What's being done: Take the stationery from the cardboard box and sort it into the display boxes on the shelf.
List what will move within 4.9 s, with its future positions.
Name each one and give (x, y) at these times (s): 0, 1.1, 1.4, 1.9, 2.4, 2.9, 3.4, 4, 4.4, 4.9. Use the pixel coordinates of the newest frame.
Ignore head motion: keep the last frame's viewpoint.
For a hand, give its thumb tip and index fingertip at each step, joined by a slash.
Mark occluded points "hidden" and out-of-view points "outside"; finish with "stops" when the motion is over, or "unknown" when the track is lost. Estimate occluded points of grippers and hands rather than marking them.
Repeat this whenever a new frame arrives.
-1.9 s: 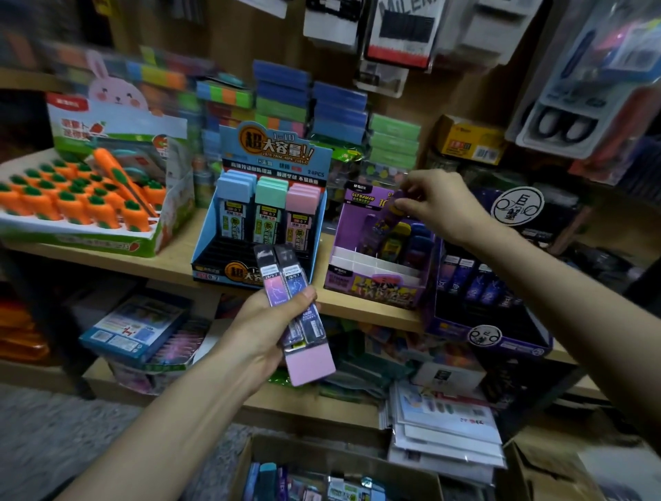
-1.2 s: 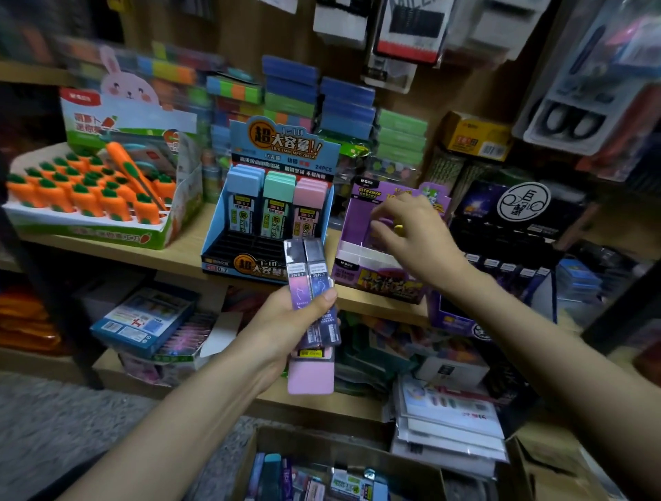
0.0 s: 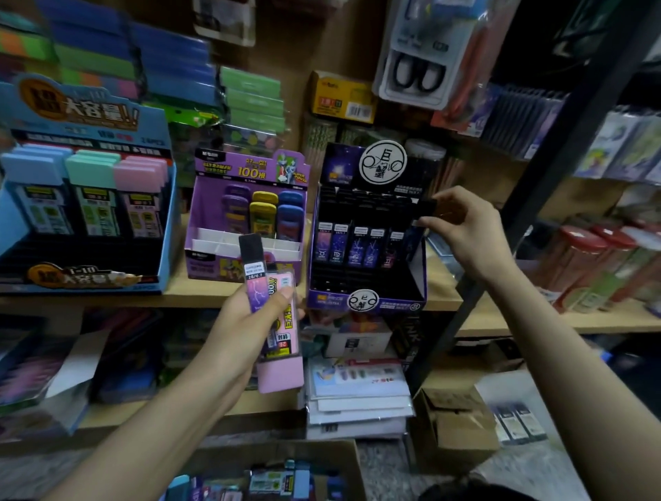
slim blue galaxy lead tube: (416, 232) (409, 246) (406, 252) stops
slim pink galaxy lead tube: (258, 287) (235, 289) (240, 301) (299, 216) (332, 236) (326, 245) stops
wide pink lead case: (279, 333) (256, 342) (254, 369) (226, 359) (206, 354) (201, 354) (208, 349) (161, 300) (157, 174) (150, 202)
slim green galaxy lead tube: hidden hidden hidden hidden hidden hidden hidden (134, 349) (37, 329) (41, 332)
left hand: (288, 286)/(295, 285) (268, 293)/(273, 286) (273, 314)/(282, 308) (236, 313)/(243, 303) (206, 303)/(212, 292) (202, 302)/(208, 291) (206, 296)/(213, 289) (88, 277)/(108, 281) outside outside/(0, 278)
right hand: (419, 217)/(425, 204) (397, 205)/(402, 194) (233, 284)/(239, 286) (313, 179)/(320, 185) (336, 211)/(347, 218) (333, 232)/(345, 243) (323, 220)/(340, 242) (173, 342)/(164, 333) (151, 141)/(141, 133) (117, 175)/(116, 164)

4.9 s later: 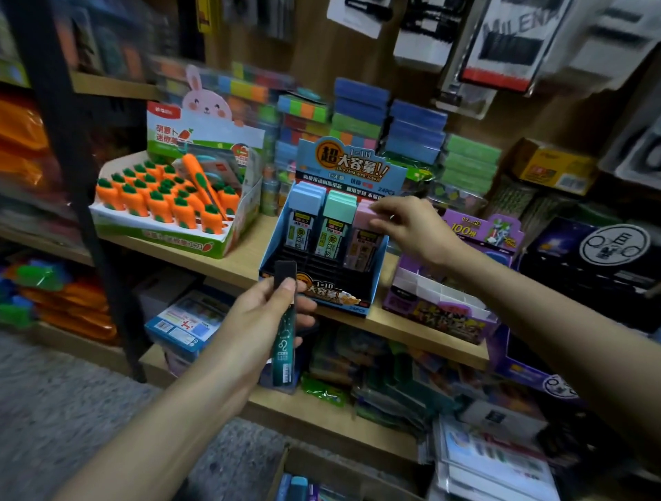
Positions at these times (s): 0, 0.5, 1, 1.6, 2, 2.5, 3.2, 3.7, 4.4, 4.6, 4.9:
slim green galaxy lead tube: (284, 323) (299, 324) (445, 332) (567, 320) (551, 319) (535, 319) stops
left hand: (289, 277)/(307, 285) (306, 279)/(312, 285) (470, 340)/(469, 339) (562, 296)/(584, 270) (543, 291)/(544, 267) (544, 292)/(545, 268) outside outside outside outside outside
right hand: (371, 218)/(366, 208) (375, 214)/(376, 207) (460, 325)/(463, 318) (620, 298)/(627, 291) (590, 292)/(595, 281) (566, 293)/(571, 281) outside outside outside outside outside

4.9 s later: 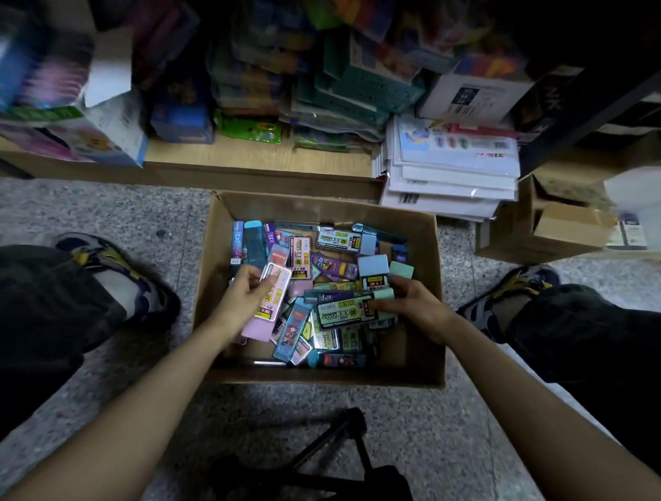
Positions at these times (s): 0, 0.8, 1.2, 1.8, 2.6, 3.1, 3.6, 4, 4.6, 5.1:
wide blue-capped lead case: (376, 281) (382, 225) (428, 119) outside hidden outside outside outside stops
wide green-capped lead case: (354, 309) (338, 262) (311, 121) hidden hidden hidden hidden hidden hidden hidden
wide pink lead case: (266, 302) (297, 295) (259, 200) hidden hidden hidden hidden hidden hidden hidden
slim violet galaxy lead tube: hidden hidden (262, 118) outside hidden hidden hidden hidden hidden hidden
blue cartoon lead case: (277, 258) (322, 232) (278, 112) hidden hidden hidden hidden hidden hidden hidden
left hand: (273, 277)/(265, 280) (333, 284)/(334, 254) (312, 158)/(304, 128) unknown
right hand: (370, 306)/(365, 286) (395, 205)/(376, 222) (467, 69)/(461, 88) unknown

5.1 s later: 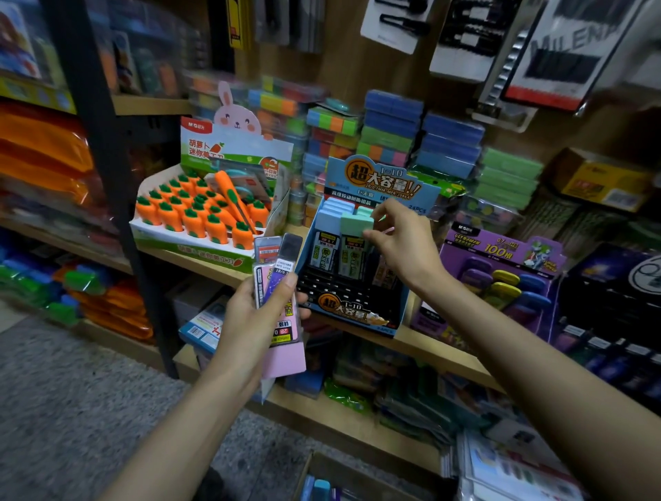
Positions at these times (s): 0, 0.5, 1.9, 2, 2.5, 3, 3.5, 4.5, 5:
wide pink lead case: (280, 322) (284, 323) (451, 372) (450, 374) (451, 381) (462, 394) (439, 356) (393, 256) (391, 263)
slim violet galaxy lead tube: (278, 279) (283, 279) (657, 368) (646, 366) (604, 360) stops
blue cartoon lead case: (266, 252) (271, 253) (485, 310) (484, 312) (487, 319) (504, 331) (416, 306) (295, 300) (330, 314)
left hand: (294, 275)/(294, 275) (298, 276)/(296, 274) (503, 337)/(499, 336) (500, 338)/(498, 337) (503, 347)/(500, 344) (523, 363)/(511, 354) (438, 326)/(437, 323) (297, 288)/(310, 290) (332, 304)/(335, 308)
right hand: (364, 228)/(371, 217) (378, 233)/(380, 225) outside outside (635, 341)/(633, 338) (585, 370)/(576, 381) (484, 403)/(479, 398) (403, 237)/(402, 222) (399, 241)/(400, 230)

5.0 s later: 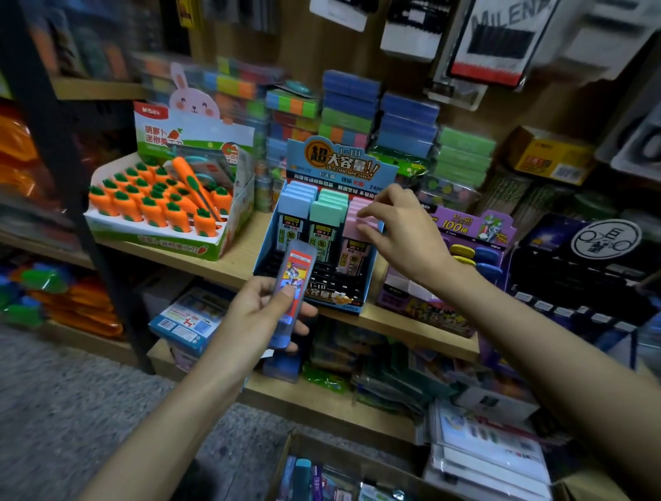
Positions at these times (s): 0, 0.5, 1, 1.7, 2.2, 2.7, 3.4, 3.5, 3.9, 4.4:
blue cartoon lead case: (291, 293) (351, 292) (454, 333) (480, 269) stops
left hand: (291, 283)/(295, 287) (348, 290)/(346, 275) (454, 329)/(461, 316) (419, 320)/(419, 286) (401, 371)/(401, 354) outside outside outside outside outside
right hand: (358, 220)/(360, 210) (386, 323)/(392, 323) (466, 311)/(475, 299) (490, 255)/(501, 238) (512, 338)/(509, 321) outside outside outside outside outside

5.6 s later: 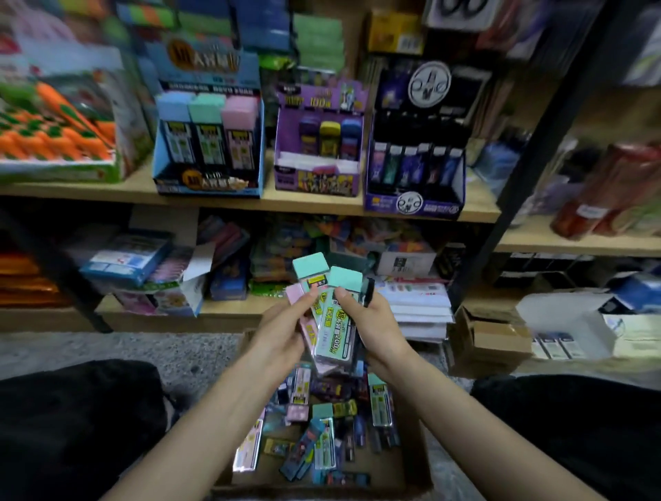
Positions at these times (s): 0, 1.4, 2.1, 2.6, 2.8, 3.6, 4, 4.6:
wide green-capped lead case: (314, 285) (318, 153) (323, 159) (322, 160) (325, 164) (283, 153) (144, 156) (111, 165)
wide green-capped lead case: (339, 314) (339, 178) (342, 187) (342, 188) (345, 192) (305, 189) (230, 91) (198, 131)
wide pink lead case: (309, 331) (338, 197) (347, 197) (345, 200) (348, 205) (287, 204) (132, 184) (84, 188)
slim dark blue galaxy lead tube: (368, 291) (465, 141) (432, 143) (422, 159) (420, 162) (412, 148) hidden hidden
left hand: (320, 291)/(328, 289) (345, 170)/(341, 161) (348, 180)/(343, 170) (347, 182)/(343, 172) (351, 184)/(347, 176) (291, 161)/(305, 163) (143, 152)/(162, 153) (109, 159)/(136, 164)
right hand: (335, 291)/(330, 286) (454, 115)/(458, 124) (446, 118)/(445, 120) (437, 139)/(433, 139) (431, 140)/(430, 143) (316, 175)/(316, 174) (239, 86)/(245, 82) (198, 123)/(206, 110)

